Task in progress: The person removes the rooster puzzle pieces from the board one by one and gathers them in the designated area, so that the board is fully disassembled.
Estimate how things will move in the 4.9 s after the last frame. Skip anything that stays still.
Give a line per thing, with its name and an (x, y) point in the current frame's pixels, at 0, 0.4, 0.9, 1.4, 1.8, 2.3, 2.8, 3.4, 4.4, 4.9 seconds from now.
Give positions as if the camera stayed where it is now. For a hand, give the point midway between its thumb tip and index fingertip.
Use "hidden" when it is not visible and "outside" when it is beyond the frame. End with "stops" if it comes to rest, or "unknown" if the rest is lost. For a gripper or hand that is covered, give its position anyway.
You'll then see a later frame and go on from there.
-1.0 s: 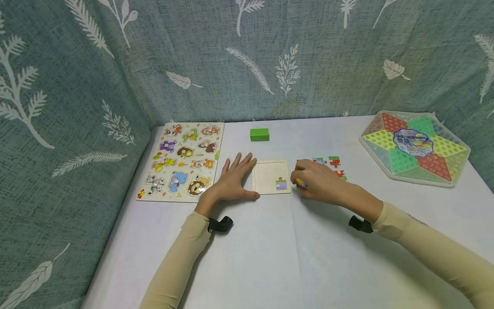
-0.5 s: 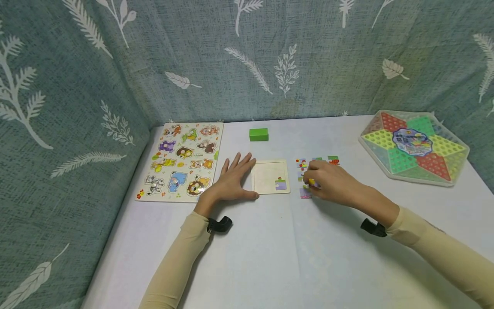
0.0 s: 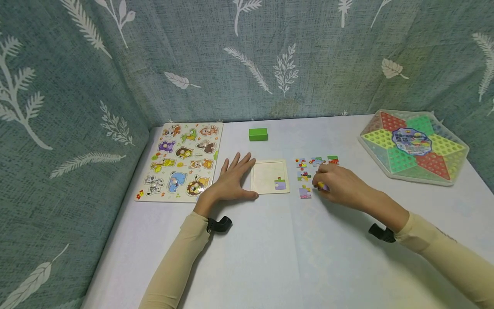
right hand: (310, 190) (310, 194) (311, 195) (303, 191) (291, 187) (279, 185) (272, 185) (271, 186) (270, 184) (279, 182)

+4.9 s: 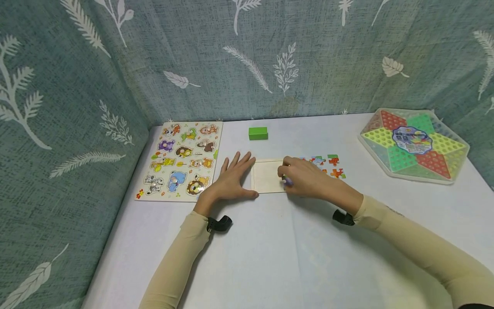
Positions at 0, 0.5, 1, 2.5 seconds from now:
green and purple corner puzzle piece: (287, 180) (304, 180) (320, 179) (344, 188)
right hand: (279, 181) (295, 182) (310, 182) (333, 192)

